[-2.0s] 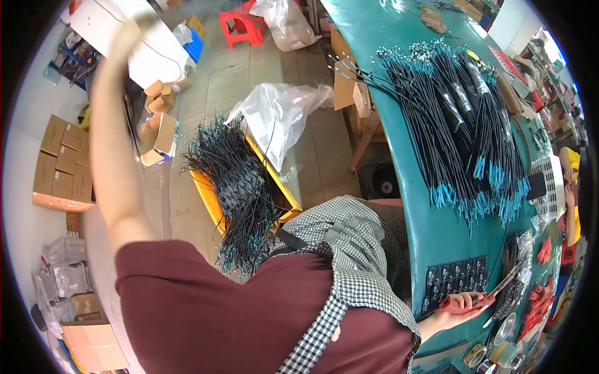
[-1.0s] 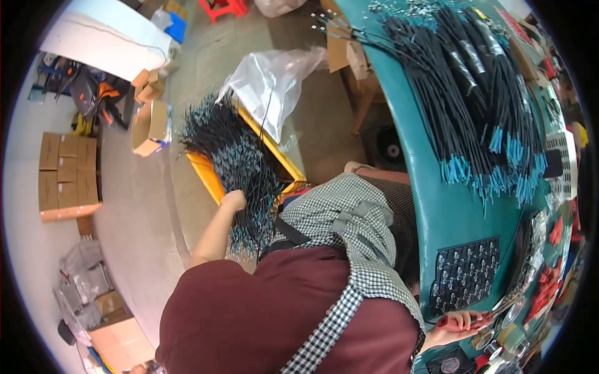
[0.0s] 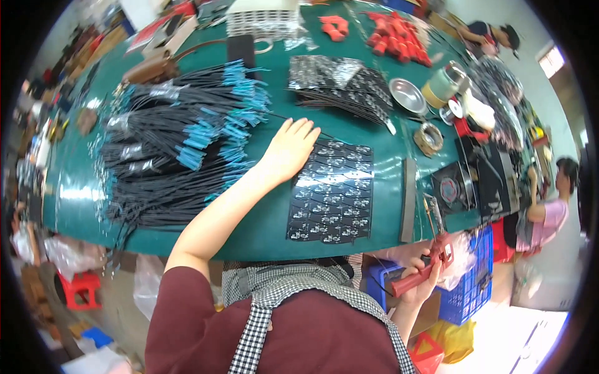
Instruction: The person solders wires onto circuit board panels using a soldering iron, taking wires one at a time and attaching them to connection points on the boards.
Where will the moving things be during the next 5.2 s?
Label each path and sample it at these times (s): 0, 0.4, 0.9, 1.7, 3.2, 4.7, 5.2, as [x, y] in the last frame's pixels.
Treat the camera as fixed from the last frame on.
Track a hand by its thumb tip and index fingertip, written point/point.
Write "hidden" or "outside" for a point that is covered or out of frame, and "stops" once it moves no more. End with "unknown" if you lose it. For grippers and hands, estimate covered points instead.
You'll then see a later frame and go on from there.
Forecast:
red soldering gun: [438, 252] [423, 235] [408, 199] [421, 208] [434, 210] [399, 207] [397, 219]
black circuit board panel: [331, 192] [331, 192] [331, 192] [352, 200] [345, 204] stops
black cable with blue wire ends: [267, 112] [258, 136] [225, 196] [227, 184] [176, 61] [246, 122] [246, 123]
left hand: [308, 147]/[318, 129] [301, 131]/[298, 129] [290, 207]/[297, 212] [317, 204]/[322, 210] [179, 23]/[187, 14] [319, 180]/[328, 169] [317, 187]/[327, 176]
right hand: [440, 263]/[431, 245] [430, 242]/[414, 220] [419, 205]/[399, 185] [429, 215]/[412, 196] [432, 217]/[428, 203] [389, 216]/[387, 206] [388, 228]/[384, 219]

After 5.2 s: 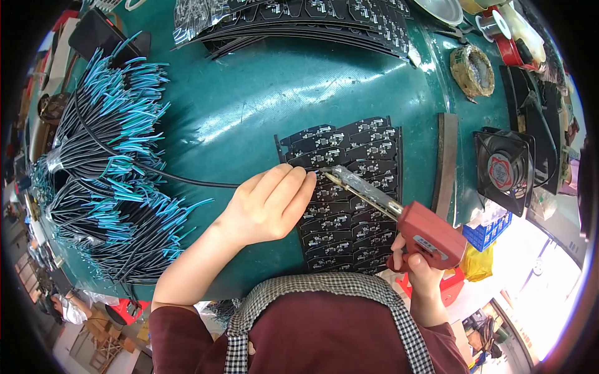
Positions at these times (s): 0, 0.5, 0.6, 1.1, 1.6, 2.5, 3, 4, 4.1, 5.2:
red soldering gun: [426, 234] [414, 243] [413, 245] [421, 251] [413, 249] [442, 257] [445, 258] [439, 235] [437, 236] [435, 246]
black cable with blue wire ends: [136, 164] [137, 163] [133, 165] [137, 169] [138, 169] [156, 178] stops
left hand: [294, 193]/[306, 174] [294, 193]/[307, 174] [295, 193]/[308, 173] [297, 195]/[307, 183] [297, 197]/[307, 185] [285, 211]/[289, 191] [201, 205]/[202, 199] [339, 176]/[354, 161] [339, 175]/[354, 161] [338, 188]/[361, 174]
right hand: [410, 260]/[406, 223] [385, 267]/[399, 223] [387, 268]/[400, 223] [399, 276]/[406, 232] [393, 272]/[393, 239] [429, 276]/[431, 245] [432, 274]/[437, 242] [418, 254]/[420, 230] [415, 254]/[418, 230] [417, 263]/[420, 236]

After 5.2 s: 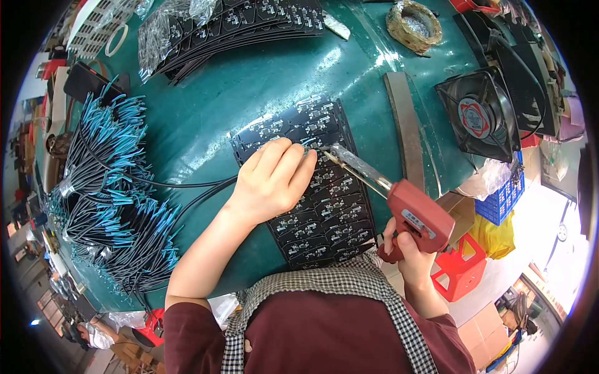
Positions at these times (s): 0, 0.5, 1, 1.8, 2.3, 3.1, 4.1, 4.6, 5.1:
red soldering gun: [416, 214] [421, 221] [439, 235] [425, 240] [395, 242] [389, 237] [392, 251] [386, 248] [400, 254]
black cable with blue wire ends: hidden hidden hidden [180, 208] [174, 229] [174, 230] [175, 225] stops
left hand: [297, 170]/[313, 152] [299, 165]/[308, 153] [206, 202]/[203, 188] [231, 191]/[233, 181] [267, 209]/[274, 191] [270, 205]/[276, 188] [273, 208]/[280, 195] stops
right hand: [397, 235]/[398, 207] [398, 242]/[404, 206] [421, 251]/[427, 219] [406, 261]/[411, 223] [373, 267]/[375, 228] [368, 260]/[368, 233] [369, 274]/[373, 236] [368, 270]/[366, 244] [374, 278]/[379, 239]

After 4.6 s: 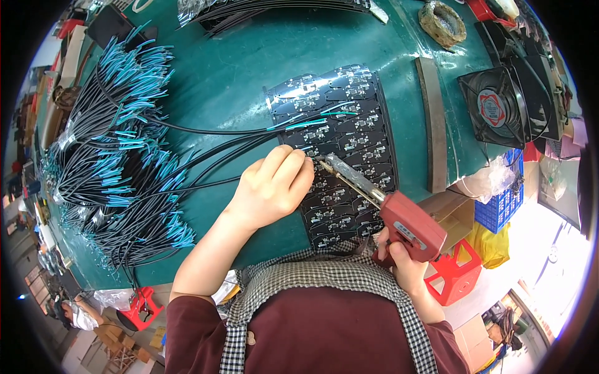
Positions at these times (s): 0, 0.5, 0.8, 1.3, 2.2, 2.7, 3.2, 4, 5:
red soldering gun: [409, 224] [423, 231] [443, 227] [448, 221] [456, 212] [444, 212] [456, 216] [443, 218] [461, 223]
black cable with blue wire ends: hidden hidden [197, 174] [200, 180] [208, 177] [207, 179] [207, 176] [205, 179] [202, 181]
left hand: [297, 172]/[306, 160] [299, 171]/[308, 162] [300, 147]/[309, 136] [324, 151]/[341, 142] [350, 151]/[371, 133] [353, 148]/[372, 133] [352, 147]/[367, 132] [353, 155]/[371, 145] [355, 153]/[371, 143]
right hand: [392, 244]/[387, 222] [397, 254]/[401, 215] [424, 246]/[429, 207] [432, 240]/[435, 203] [443, 228]/[442, 195] [422, 230]/[425, 202] [438, 234]/[441, 200] [426, 233]/[426, 211] [444, 240]/[449, 209]

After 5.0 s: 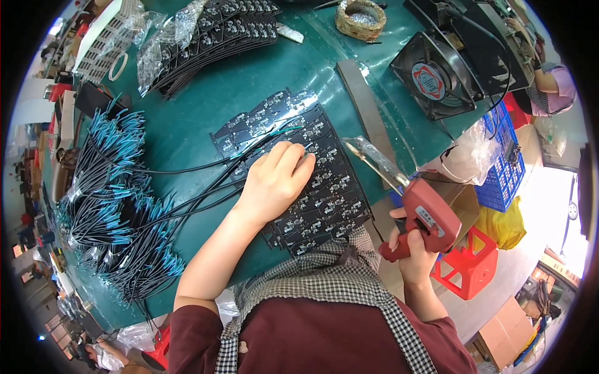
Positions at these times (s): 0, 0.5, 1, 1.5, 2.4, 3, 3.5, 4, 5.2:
red soldering gun: [428, 211] [443, 223] [437, 233] [427, 227] [430, 221] [414, 235] [394, 233] [388, 232] [388, 244]
black cable with blue wire ends: [185, 217] [197, 238] stops
left hand: [299, 170]/[309, 157] outside outside [171, 197]/[169, 196] [132, 184]/[130, 175] [270, 211]/[276, 197] [273, 209]/[279, 194] [273, 207]/[279, 193] [277, 218]/[283, 203]
right hand: [411, 233]/[413, 200] [432, 241]/[430, 211] [421, 247]/[411, 218] [412, 242]/[418, 211] [416, 237]/[424, 207] [400, 256]/[402, 218] [377, 257]/[377, 220] [371, 256]/[368, 227] [372, 268]/[370, 236]

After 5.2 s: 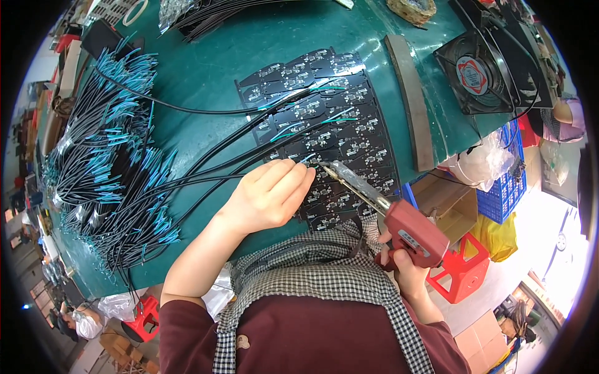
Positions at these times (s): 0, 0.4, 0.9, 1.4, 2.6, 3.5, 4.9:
red soldering gun: [413, 231] [408, 233] [432, 225] [435, 222] [442, 215] [432, 223] [443, 228]
left hand: [297, 188]/[308, 171] [298, 187]/[313, 169] [302, 187]/[313, 171] [155, 113]/[151, 105] [334, 164]/[352, 143] [342, 159]/[350, 146] [337, 166]/[352, 152]
right hand: [394, 255]/[394, 220] [382, 256]/[388, 226] [417, 242]/[417, 211] [421, 238]/[423, 210] [426, 235]/[426, 200] [408, 243]/[418, 206] [426, 245]/[427, 212]

